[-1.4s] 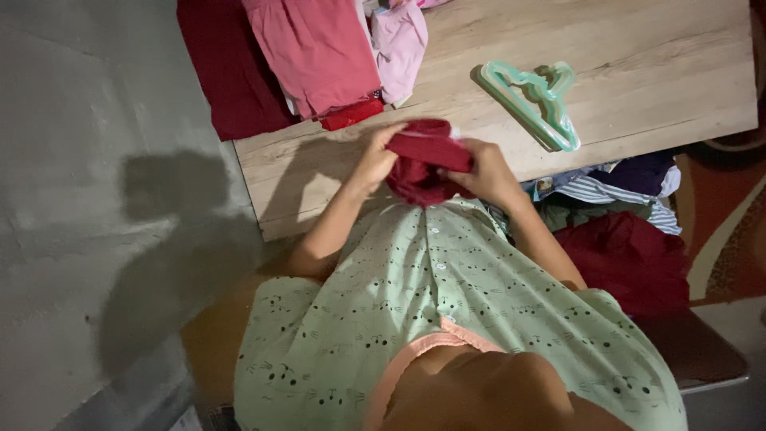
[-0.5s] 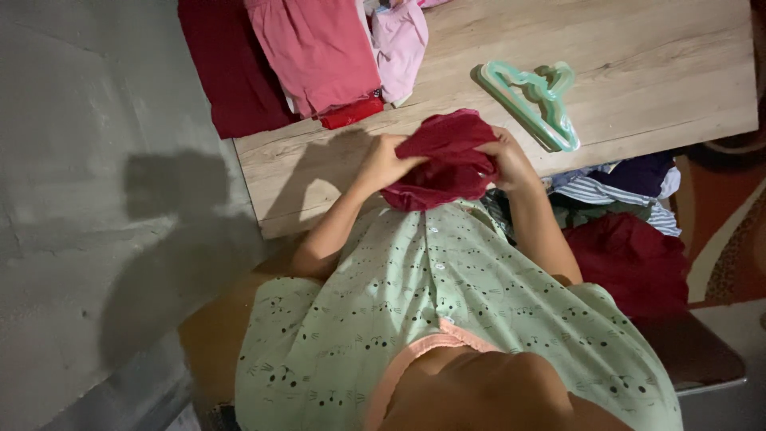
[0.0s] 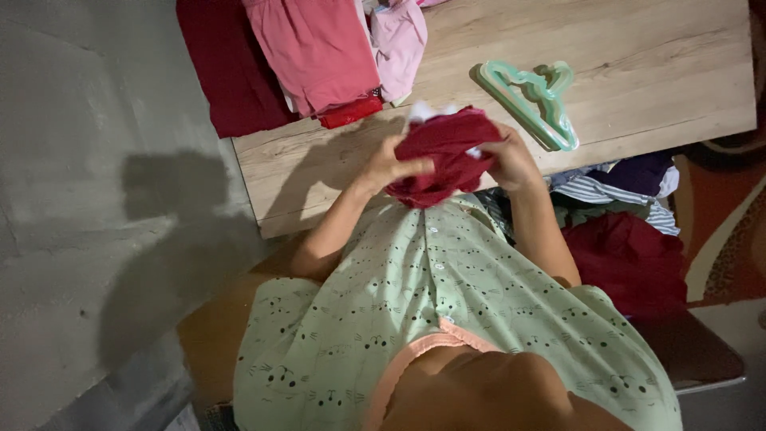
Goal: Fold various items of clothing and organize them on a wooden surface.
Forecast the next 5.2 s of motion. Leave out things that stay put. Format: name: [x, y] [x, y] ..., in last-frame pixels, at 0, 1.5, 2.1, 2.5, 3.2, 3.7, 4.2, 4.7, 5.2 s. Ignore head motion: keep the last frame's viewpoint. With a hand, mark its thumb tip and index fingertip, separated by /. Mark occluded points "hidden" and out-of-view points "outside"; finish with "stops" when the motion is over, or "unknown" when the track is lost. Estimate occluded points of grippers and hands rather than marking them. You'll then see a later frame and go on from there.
small maroon shirt with white sleeves: [442, 154] [422, 147] [459, 159] [431, 139] [432, 156] [442, 158] [472, 137] [480, 144] [440, 173]
left hand: [427, 157]/[429, 150] [420, 139]/[429, 127] [387, 158]/[378, 139] [419, 156]/[425, 143] [408, 156]/[412, 153] [422, 164]/[414, 140] [382, 163]/[380, 154] [394, 161]/[381, 141] [439, 158]/[433, 158]
right hand: [472, 148]/[464, 130] [472, 143]/[482, 127] [574, 147]/[587, 150] [486, 139]/[504, 121] [475, 151]/[474, 144] [499, 124]/[483, 122] [576, 100]/[556, 80] [544, 118]/[545, 120] [465, 166]/[467, 159]

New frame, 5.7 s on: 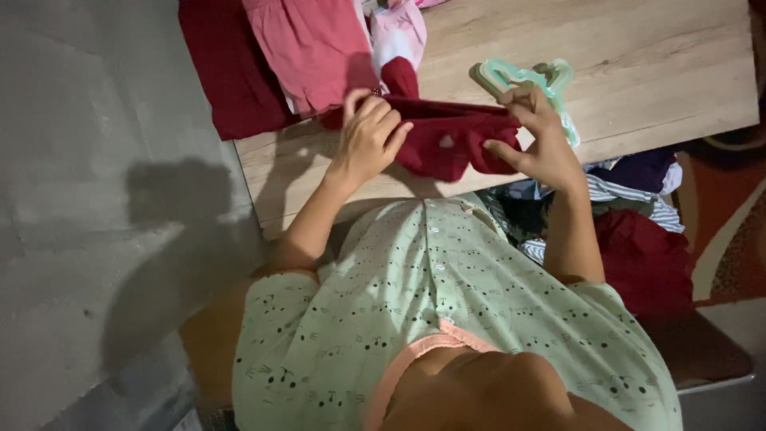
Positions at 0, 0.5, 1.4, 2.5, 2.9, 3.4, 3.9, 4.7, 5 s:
small maroon shirt with white sleeves: [440, 135] [449, 158] [423, 145] [478, 134] [486, 116] [423, 138] [425, 146] [451, 160] [442, 121]
left hand: [411, 126]/[400, 123] [449, 151]/[452, 143] [422, 147]/[421, 137] [394, 171]/[378, 158] [418, 124]/[389, 82] [366, 145]/[359, 134] [389, 197]/[379, 200] [329, 167]/[329, 153] [325, 142]/[326, 128]
right hand: [486, 146]/[499, 122] [463, 134]/[475, 98] [452, 149]/[458, 129] [577, 132]/[574, 142] [615, 110]/[607, 112] [408, 214]/[406, 203] [475, 138]/[483, 124] [539, 156]/[553, 122] [551, 116]/[555, 99]

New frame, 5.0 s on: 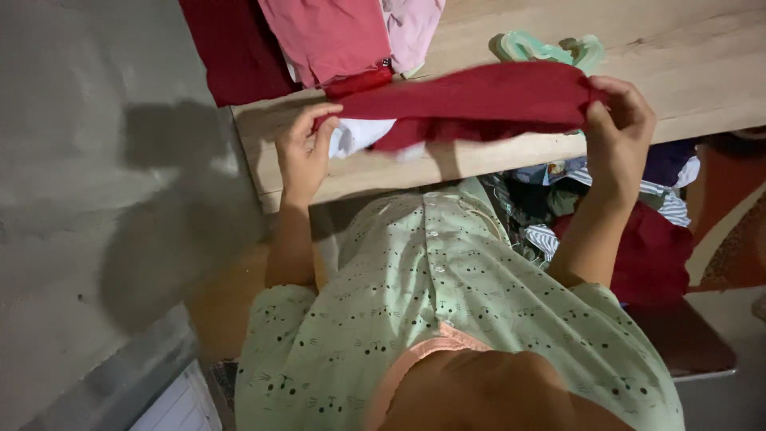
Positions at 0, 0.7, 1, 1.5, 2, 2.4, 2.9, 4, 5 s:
small maroon shirt with white sleeves: [464, 105] [429, 146] [429, 131] [447, 160] [449, 154] [473, 156] [483, 135] [423, 142] [422, 161]
left hand: [336, 122]/[337, 107] [421, 140]/[434, 119] [376, 126]/[374, 124] [365, 113]/[353, 114] [427, 165]/[413, 159] [430, 181]/[405, 167] [335, 135]/[325, 113] [360, 166]/[359, 163] [364, 178]/[360, 177]
right hand: [585, 106]/[592, 86] [436, 184]/[447, 138] [490, 144]/[492, 135] [542, 170]/[526, 166] [484, 184]/[497, 123] [500, 153]/[518, 130] [623, 112]/[652, 92] [496, 141]/[499, 136] [495, 151]/[487, 138]

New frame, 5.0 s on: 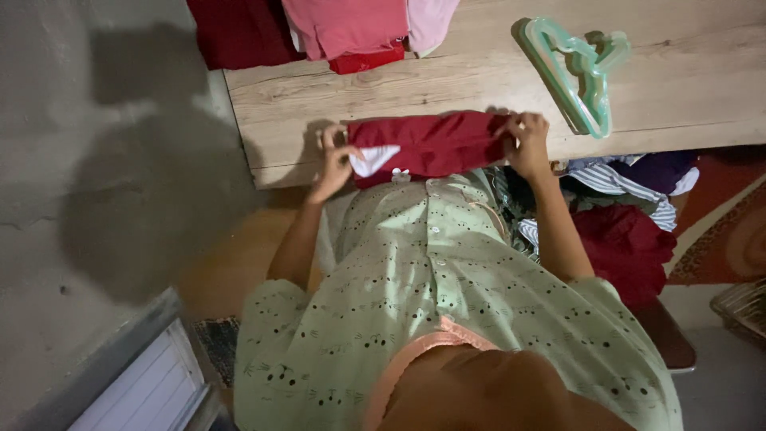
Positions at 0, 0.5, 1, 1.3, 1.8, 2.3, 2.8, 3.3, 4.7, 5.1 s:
small maroon shirt with white sleeves: [429, 145] [430, 144] [453, 123] [433, 126] [433, 130] [435, 131] [436, 131] [446, 128] outside outside
left hand: [365, 158]/[362, 157] [369, 160]/[377, 143] [409, 154]/[418, 124] [413, 158]/[404, 110] [416, 142]/[412, 122] [402, 133]/[395, 131] [417, 171]/[423, 167] [390, 98]/[391, 94] [304, 15]/outside [311, 9]/outside
right hand: [507, 141]/[500, 126] [484, 136]/[505, 127] [497, 115]/[527, 90] [433, 143]/[451, 109] [451, 127]/[466, 96] [471, 113]/[479, 109] [464, 115]/[476, 110] [436, 182]/[432, 167] outside [334, 2]/outside

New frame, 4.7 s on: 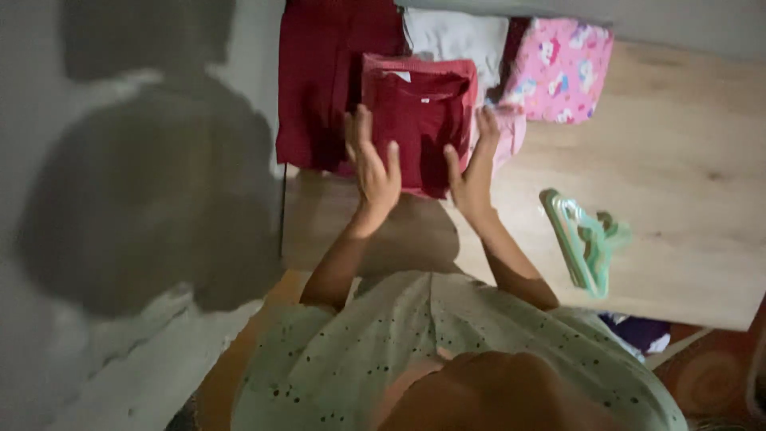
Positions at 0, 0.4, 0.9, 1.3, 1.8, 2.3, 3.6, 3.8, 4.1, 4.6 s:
small maroon shirt with white sleeves: [419, 132] [403, 133] [398, 127] [398, 121] [420, 110] stops
maroon pants with elastic waist: [607, 403] [607, 403] [607, 403] [607, 403] [607, 403] [607, 403] [639, 414] [617, 401] [584, 383] [588, 385]
left hand: [392, 142]/[365, 112] [389, 141]/[375, 109] [384, 138]/[370, 105] [389, 123]/[374, 93] [437, 216]/[441, 191] [521, 309]/[549, 299] [593, 361]/[571, 344] [576, 363]/[568, 346] [547, 350]/[562, 355] [559, 361]/[556, 377]
right hand: [447, 147]/[480, 112] [403, 141]/[422, 105] [400, 138]/[418, 103] [401, 128]/[416, 91] [460, 234]/[474, 209] [551, 351]/[562, 345] [597, 406]/[613, 411] [542, 383]/[550, 381] [530, 393]/[527, 392] [606, 418]/[612, 413]

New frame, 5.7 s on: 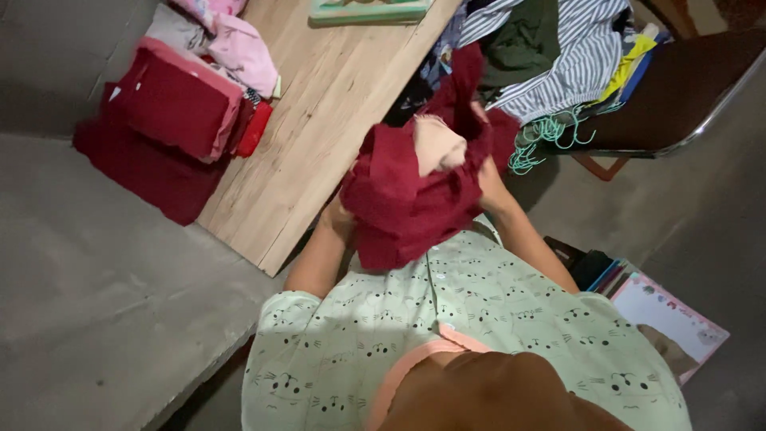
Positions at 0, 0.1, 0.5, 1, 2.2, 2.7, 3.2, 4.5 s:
maroon pants with elastic waist: [419, 180] [416, 184] [434, 189] [442, 215] [471, 179] [471, 181] [451, 182] [444, 193]
left hand: [342, 167]/[363, 140] [336, 170]/[357, 145] [327, 154]/[348, 149] [406, 171]/[413, 160] [386, 191]/[413, 186] [388, 177]/[400, 172] [346, 192]/[351, 198] [364, 213]/[367, 208]
right hand: [450, 170]/[463, 129] [453, 169]/[484, 126] [504, 167]/[526, 155] [494, 208]/[478, 197] [528, 159]/[533, 148] [523, 176]/[526, 160] [534, 158]/[532, 138] [522, 193]/[543, 168]

